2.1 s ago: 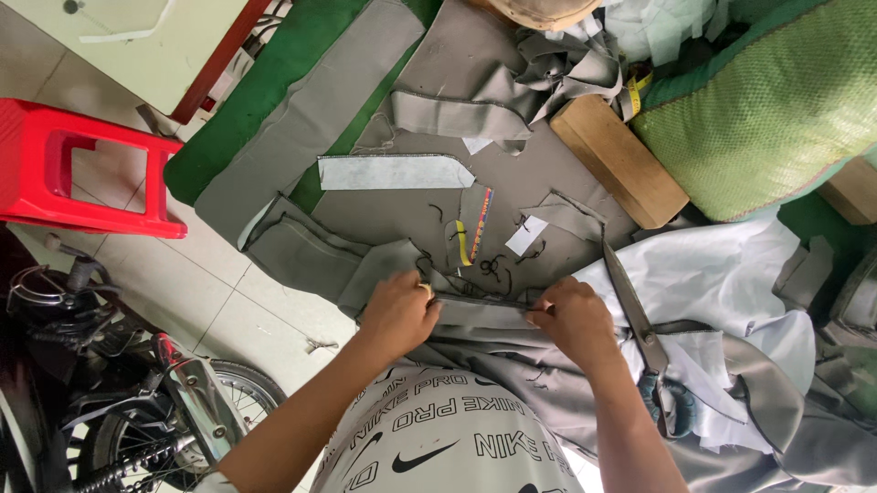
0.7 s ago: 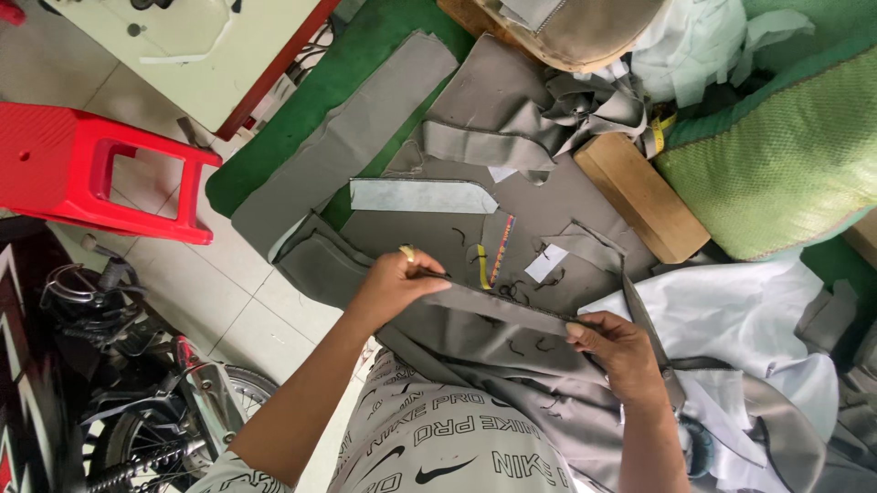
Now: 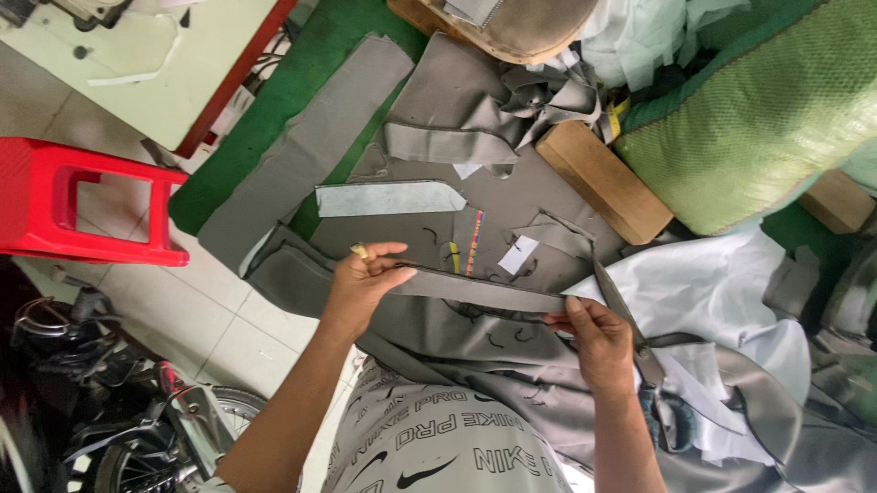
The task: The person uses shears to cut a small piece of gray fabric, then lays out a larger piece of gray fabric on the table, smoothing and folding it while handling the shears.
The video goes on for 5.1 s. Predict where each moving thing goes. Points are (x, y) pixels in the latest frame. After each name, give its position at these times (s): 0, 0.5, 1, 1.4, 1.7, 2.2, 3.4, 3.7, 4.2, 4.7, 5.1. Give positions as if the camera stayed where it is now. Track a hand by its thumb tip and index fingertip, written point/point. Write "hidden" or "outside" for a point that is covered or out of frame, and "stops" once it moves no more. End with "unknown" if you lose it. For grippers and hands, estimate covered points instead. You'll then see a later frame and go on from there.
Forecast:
narrow gray fabric strip: (482, 292) (486, 292) (483, 293) (511, 323) (573, 400) (577, 406) (533, 405) (534, 328) (478, 269) (478, 261) (478, 261)
gray scrap with yellow and orange stripes: (466, 242) (466, 242) (466, 242) (466, 242) (471, 234) hidden (539, 347) stops
small white fabric scrap: (518, 255) (518, 255) (518, 255) (518, 255) (518, 255) (518, 255) (541, 295) (533, 287) stops
left hand: (413, 278)/(405, 253) (410, 269)/(408, 254) (421, 282)/(423, 278) (430, 291)/(430, 285) (472, 277)/(469, 278) (535, 392)/(559, 377) (541, 325)/(519, 328) (517, 310)/(527, 336) (416, 268)/(410, 266) (414, 145)/(407, 120) (431, 210)/(433, 177)
right hand: (571, 307)/(563, 313) (580, 312)/(582, 306) (553, 318)/(550, 319) (602, 362)/(599, 367) (603, 419)/(595, 411) (634, 445)/(618, 437) (579, 427)/(569, 424) (570, 326)/(564, 327) (556, 280)/(555, 282) (560, 289)/(569, 280) (578, 305)/(582, 296)

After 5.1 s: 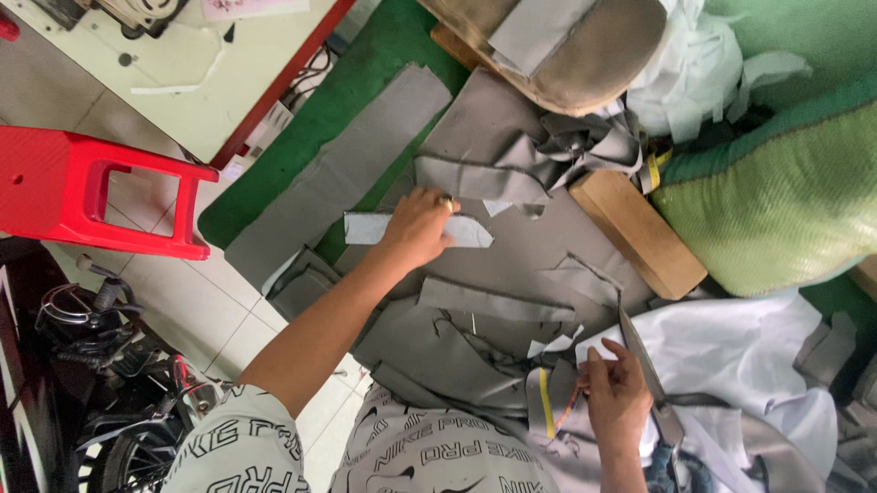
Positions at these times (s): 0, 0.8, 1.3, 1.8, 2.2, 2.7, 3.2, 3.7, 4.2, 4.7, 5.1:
narrow gray fabric strip: (495, 303) (495, 303) (495, 303) (506, 307) (418, 241) (480, 287) (491, 297) (492, 299) (486, 292) (484, 286) (492, 289)
pointed gray strip with white interfacing: (415, 230) (520, 312) (497, 326) (668, 341) (680, 381) (647, 383) (507, 415) (488, 386) (491, 385) (497, 381) (485, 303)
left hand: (452, 245)/(457, 212) (519, 291)/(513, 273) (428, 315)/(429, 311) (443, 302)/(435, 293) (422, 261)/(417, 221) (547, 374)/(551, 347) (439, 280)/(443, 268) (435, 274)/(438, 275) (429, 256)/(430, 239) (515, 373)/(525, 343) (442, 274)/(438, 268)
right hand: (596, 360)/(600, 350) (507, 347)/(524, 333) (551, 348)/(556, 345) (685, 366)/(697, 363) (698, 384)/(711, 383) (667, 411)/(672, 405) (533, 447)/(533, 456) (513, 382)/(516, 384) (518, 384)/(521, 384) (529, 373)/(523, 365) (529, 342)/(538, 335)

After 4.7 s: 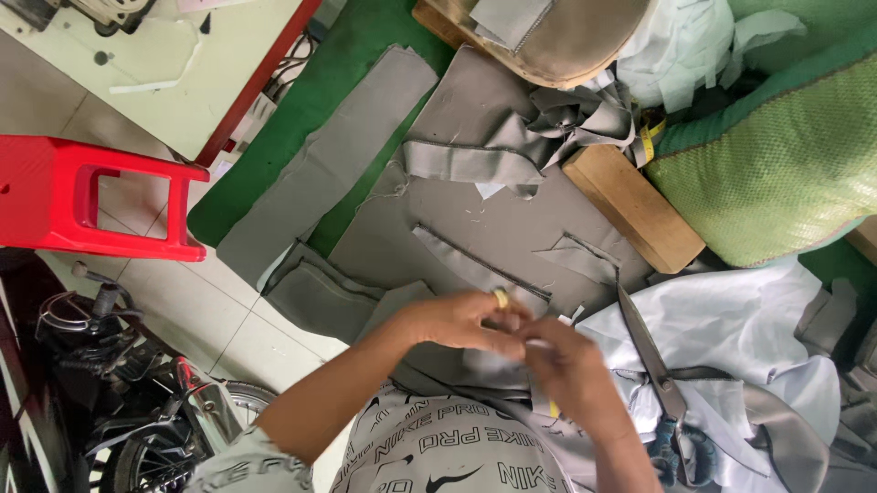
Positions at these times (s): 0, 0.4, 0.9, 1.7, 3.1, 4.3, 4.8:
narrow gray fabric strip: (478, 268) (488, 273) (498, 275) (515, 287) hidden hidden hidden
pointed gray strip with white interfacing: (496, 363) (481, 286) (488, 284) (514, 303) (526, 81) stops
large shears with blue-wrapped handles: (669, 392) (669, 392) (669, 392) hidden (671, 377) outside hidden
small angular gray fabric piece: (580, 259) (580, 259) (580, 259) (580, 259) (580, 259) (584, 242) (574, 232)
left hand: (513, 354)/(523, 324) (436, 259)/(432, 254) (458, 273)/(464, 255) (448, 314)/(449, 318) (526, 322)/(520, 321) (576, 269)/(585, 231) (586, 263)/(577, 251)
right hand: (528, 353)/(522, 346) (528, 324)/(536, 316) (521, 309)/(533, 295) (580, 294)/(581, 285) (642, 376)/(667, 368) outside unknown

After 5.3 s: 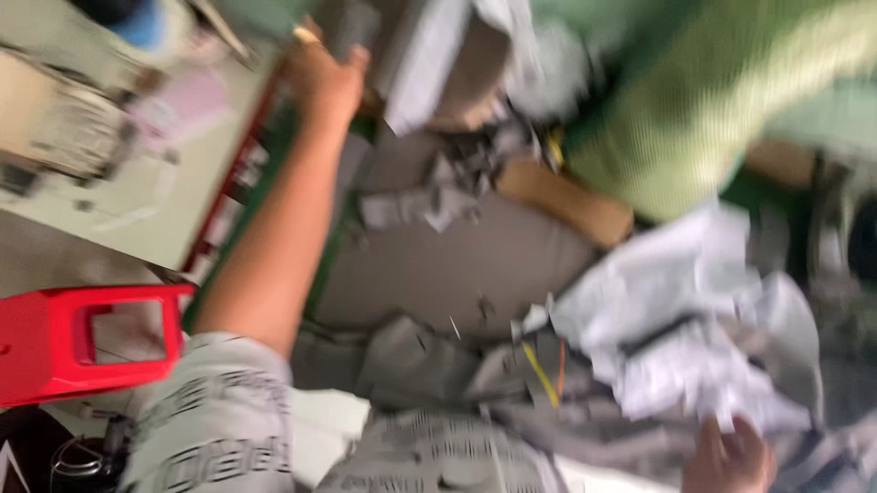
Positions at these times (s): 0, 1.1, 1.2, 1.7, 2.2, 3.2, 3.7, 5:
gray scrap with yellow and orange stripes: (545, 370) (515, 229) (510, 233) (510, 233) (510, 233) (510, 233) hidden hidden
small angular gray fabric piece: (354, 27) hidden hidden hidden hidden (342, 54) hidden hidden
large gray trouser panel: (548, 404) (546, 378) (549, 383) (518, 397) (496, 345) (568, 402) (419, 234) (446, 249)
large gray trouser panel: hidden hidden hidden (625, 472) (625, 472) (625, 472) (625, 472) (334, 360)
left hand: (363, 44)/(311, 29) (482, 433)/(478, 400) (474, 442)/(473, 410) (366, 384)/(368, 371) (287, 336)/(259, 319) (315, 384)/(328, 368) (142, 305)/(111, 305) (154, 368)/(118, 338)
right hand: (711, 422)/(748, 423) (575, 333)/(581, 316) (594, 357)/(598, 355) (683, 411)/(719, 401) (728, 399)/(784, 386) (819, 382)/(810, 362) (639, 296)/(621, 290) (790, 391)/(826, 347)

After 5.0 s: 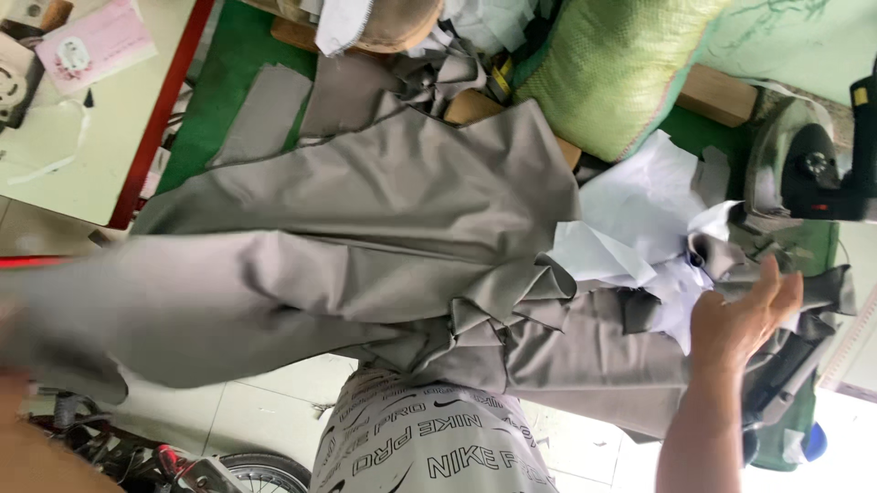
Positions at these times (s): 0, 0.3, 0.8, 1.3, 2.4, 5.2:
large gray trouser panel: (274, 294) (360, 295) (465, 296) (387, 231) (392, 213) (441, 151)
left hand: (74, 305)/(30, 274) (293, 305)/(277, 279) (315, 349)/(321, 331) (131, 190)/(122, 199) (338, 287)/(341, 275) (322, 271)/(318, 272)
right hand: (719, 312)/(751, 267) (526, 305)/(533, 269) (639, 277)/(641, 280) (645, 98)/(642, 125) (628, 170)/(630, 170) unknown

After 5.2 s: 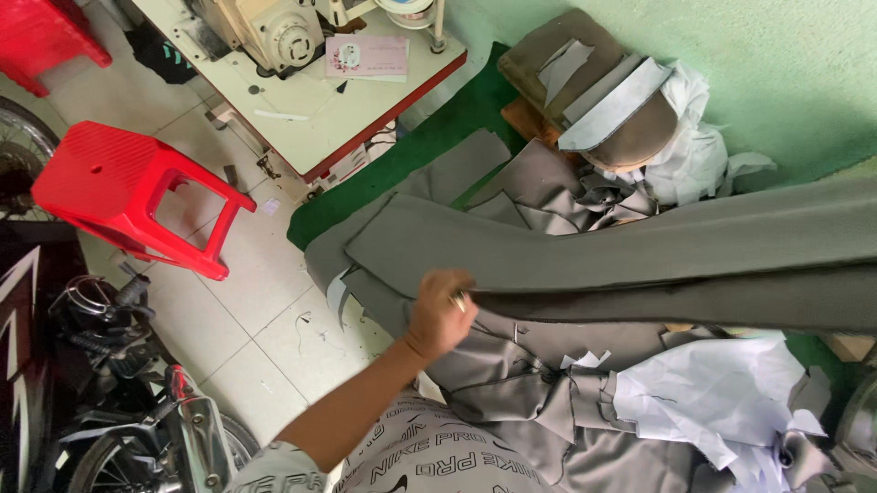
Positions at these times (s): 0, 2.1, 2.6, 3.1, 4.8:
large gray trouser panel: (528, 199) (583, 372) (553, 315) (555, 327) (423, 216)
large gray trouser panel: (617, 260) (587, 316) (554, 309) (554, 322) (423, 212)
left hand: (477, 300)/(472, 300) (365, 254)/(371, 250) (377, 178)/(388, 160) (491, 312)/(492, 291) (315, 361)/(314, 324)

